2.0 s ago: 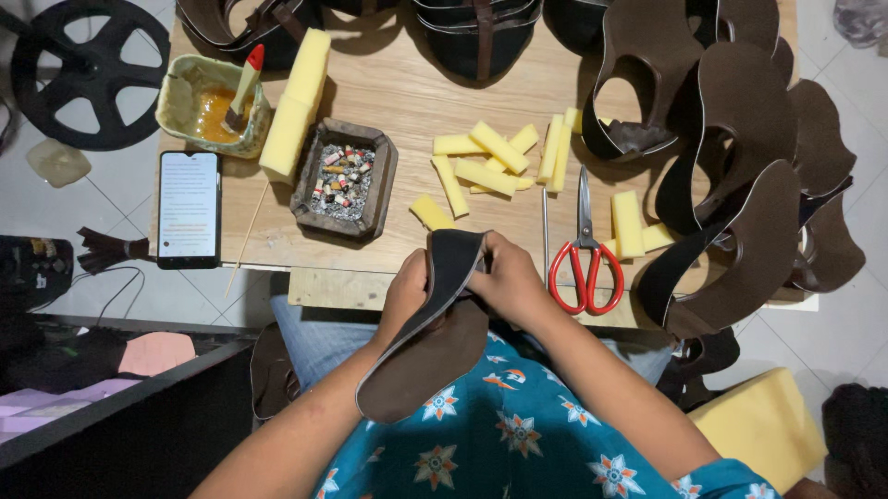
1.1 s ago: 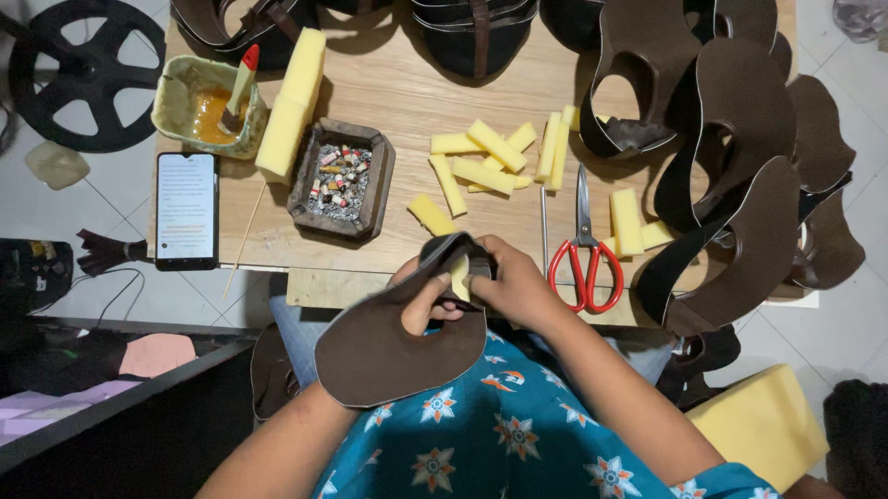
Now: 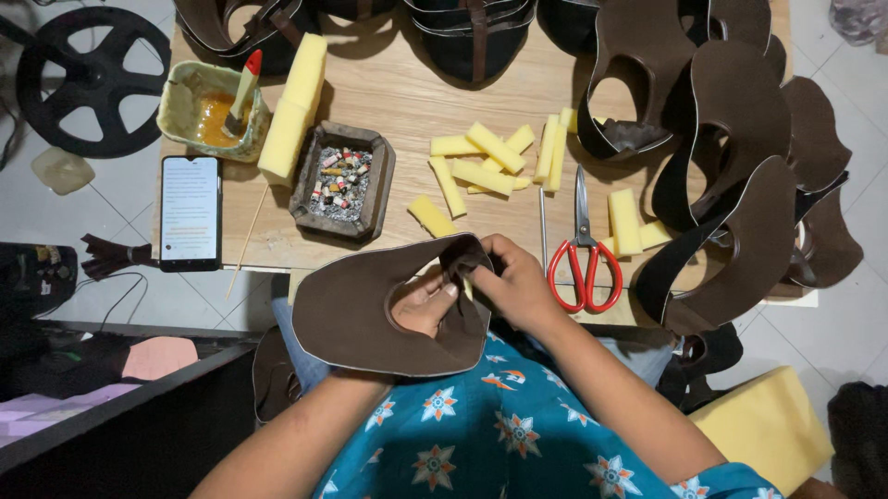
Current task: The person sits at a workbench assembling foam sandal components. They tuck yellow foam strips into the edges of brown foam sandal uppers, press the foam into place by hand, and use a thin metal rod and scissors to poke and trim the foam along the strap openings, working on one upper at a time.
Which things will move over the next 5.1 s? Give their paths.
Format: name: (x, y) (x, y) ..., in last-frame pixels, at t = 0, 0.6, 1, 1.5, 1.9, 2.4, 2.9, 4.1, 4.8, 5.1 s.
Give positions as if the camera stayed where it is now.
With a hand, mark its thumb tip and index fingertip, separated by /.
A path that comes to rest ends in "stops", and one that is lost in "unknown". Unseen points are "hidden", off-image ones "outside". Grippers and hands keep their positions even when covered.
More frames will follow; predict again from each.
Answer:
brown and black sandal upper: (395, 308) (416, 284) (417, 288) (401, 308) (408, 306) (403, 298) (392, 294) (433, 334) (425, 335) (423, 333)
left hand: (457, 289)/(472, 272) (454, 292)/(451, 248) (450, 290)/(449, 246) (467, 298)/(472, 273) (462, 293)/(464, 270) (456, 292)/(461, 259) (475, 294)/(489, 278) (443, 266)/(434, 254) stops
right hand: (472, 271)/(469, 260) (477, 264)/(488, 263) (474, 290)/(481, 282) (460, 298)/(448, 283) (463, 281)/(476, 277) (464, 275)/(468, 265) (466, 269)/(470, 268) (467, 279)/(481, 281) (453, 317)/(450, 294) (451, 299)/(471, 286)

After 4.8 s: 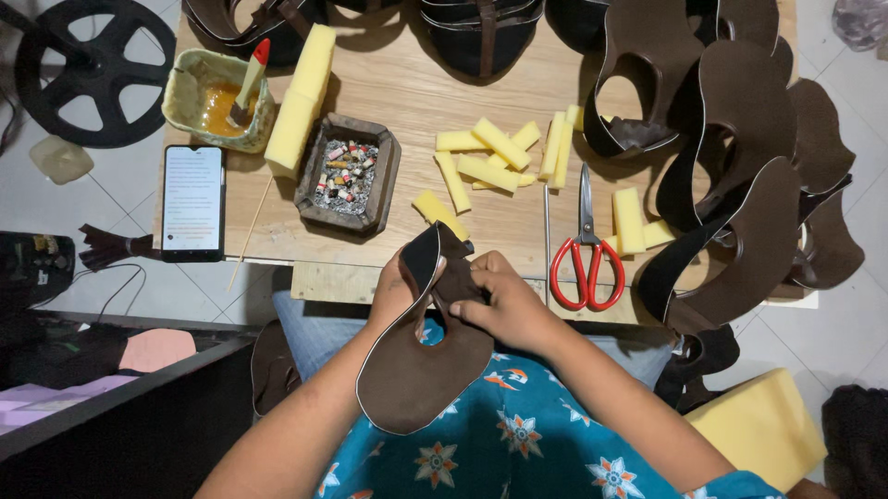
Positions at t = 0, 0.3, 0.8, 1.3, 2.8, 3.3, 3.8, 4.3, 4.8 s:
brown and black sandal upper: (427, 330) (425, 328) (427, 325) (442, 316) (448, 320) (445, 324) (445, 322) (460, 315) (434, 299)
left hand: (446, 259)/(440, 252) (444, 259)/(440, 246) (439, 256)/(438, 241) (443, 261)/(442, 243) (455, 273)/(442, 246) (461, 278)/(442, 246) (452, 267)/(440, 243) (457, 269)/(448, 237) (451, 266)/(455, 247)
right hand: (455, 313)/(453, 290) (454, 294)/(474, 282) (455, 282)/(474, 266) (478, 266)/(484, 271) (486, 258)/(479, 256) (477, 285)/(486, 280) (478, 288)/(485, 280) (476, 282)/(482, 260) (469, 275)/(479, 262)

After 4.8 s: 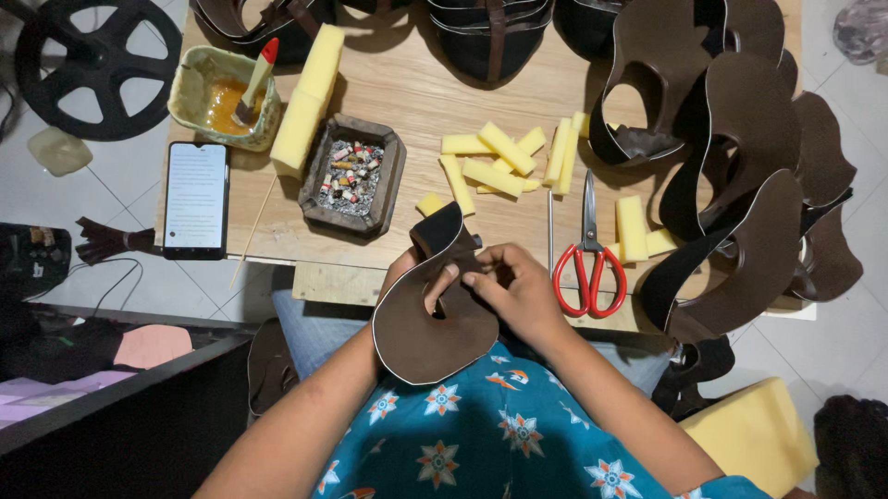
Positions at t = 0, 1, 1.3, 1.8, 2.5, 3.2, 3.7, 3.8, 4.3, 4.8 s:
brown and black sandal upper: (436, 302) (424, 332) (432, 325) (438, 324) (444, 328) (444, 324) (441, 316) (441, 313) (460, 323) (464, 335)
right hand: (471, 279)/(481, 267) (458, 275)/(473, 260) (457, 262)/(480, 254) (462, 278)/(485, 259) (468, 273)/(479, 249) (493, 256)/(491, 250) (477, 283)/(473, 269) (476, 285)/(477, 267) (474, 278)/(482, 267) (476, 271)/(493, 266)

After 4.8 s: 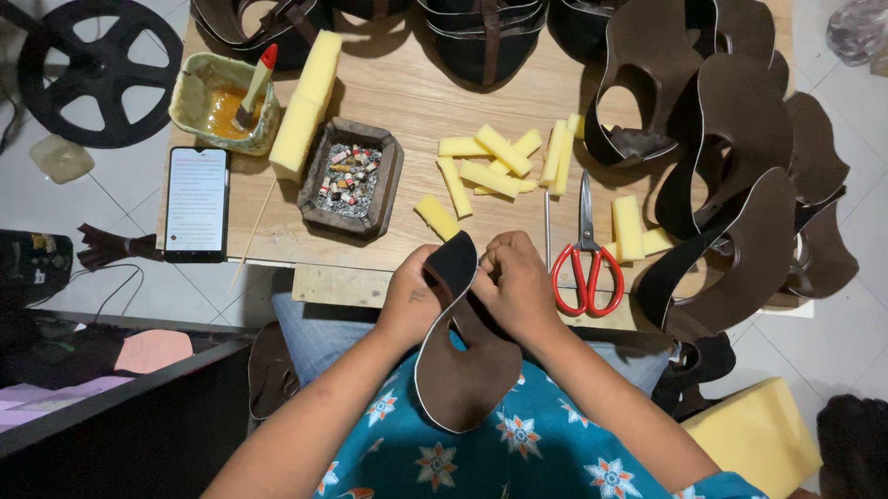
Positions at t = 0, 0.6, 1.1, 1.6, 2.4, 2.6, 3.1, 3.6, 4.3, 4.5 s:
brown and black sandal upper: (463, 335) (446, 332) (439, 336) (430, 311) (459, 306) (446, 294) (455, 333) (463, 319) (464, 335) (466, 333)
left hand: (465, 280)/(454, 260) (449, 270)/(456, 256) (451, 264)/(462, 259) (436, 265)/(454, 245) (459, 275)/(464, 264) (457, 282)/(461, 261) (460, 274)/(453, 261) (459, 275)/(448, 251) (453, 268)/(453, 262) (449, 264)/(451, 261)
right hand: (474, 271)/(491, 266) (468, 278)/(489, 261) (468, 272)/(478, 245) (466, 270)/(474, 239) (479, 269)/(482, 271) (485, 265)/(481, 272) (476, 277)/(475, 266) (486, 278)/(490, 265) (471, 301)/(470, 281) (475, 293)/(484, 272)

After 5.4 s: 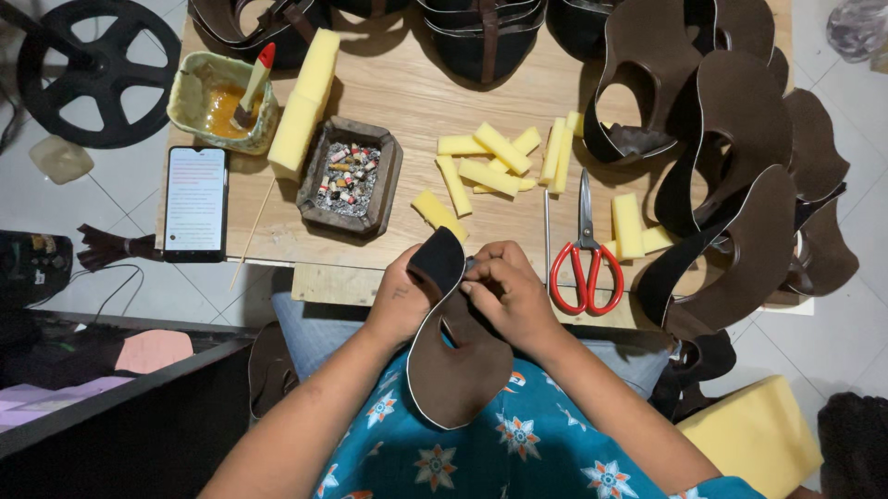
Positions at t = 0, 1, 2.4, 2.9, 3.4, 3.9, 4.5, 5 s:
brown and black sandal upper: (455, 333) (421, 306) (529, 204) (538, 182) (521, 227) (532, 192) (480, 349) (464, 369)
left hand: (451, 272)/(450, 260) (440, 258)/(454, 249) (464, 259)/(466, 221) (443, 239)/(439, 201) (467, 266)/(468, 225) (428, 260)/(437, 196) (446, 274)/(458, 247) (472, 284)/(468, 261)
right hand: (466, 289)/(471, 278) (478, 272)/(475, 249) (494, 230)/(491, 221) (515, 230)/(512, 227) (494, 230)/(499, 214) (503, 249)/(499, 228) (471, 285)/(480, 254) (475, 274)/(474, 269)

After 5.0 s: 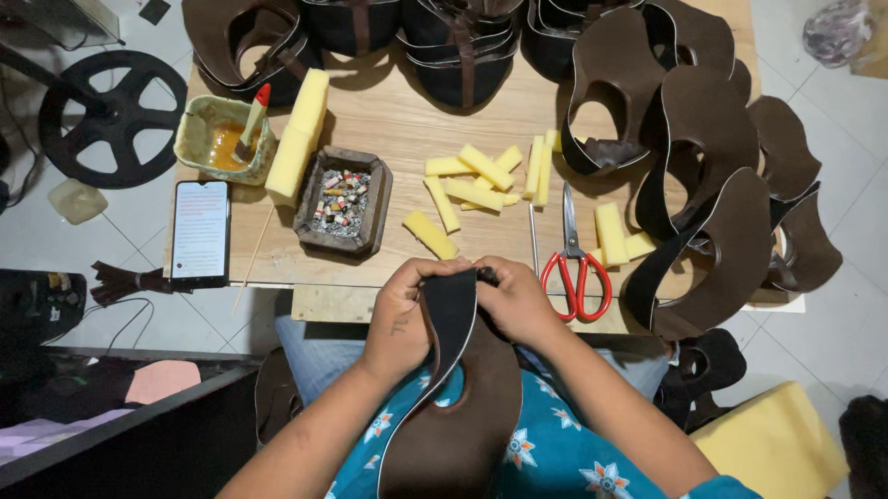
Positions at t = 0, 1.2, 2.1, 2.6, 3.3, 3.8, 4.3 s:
brown and black sandal upper: (458, 377) (463, 182) outside outside outside stops
brown and black sandal upper: (709, 262) (709, 262) (709, 262) (709, 262) (724, 252) (752, 248) (384, 347)
left hand: (461, 294)/(456, 272) (413, 235)/(423, 272) (448, 280)/(432, 279) (450, 282)/(433, 279) (435, 275)/(426, 273) (449, 287)/(447, 286) (474, 302)/(464, 271)
right hand: (466, 285)/(466, 281) (497, 297)/(489, 276) (333, 56)/outside (350, 25)/(346, 18) (625, 208)/(640, 201) (737, 270)/(750, 287) (492, 358)/(496, 336)

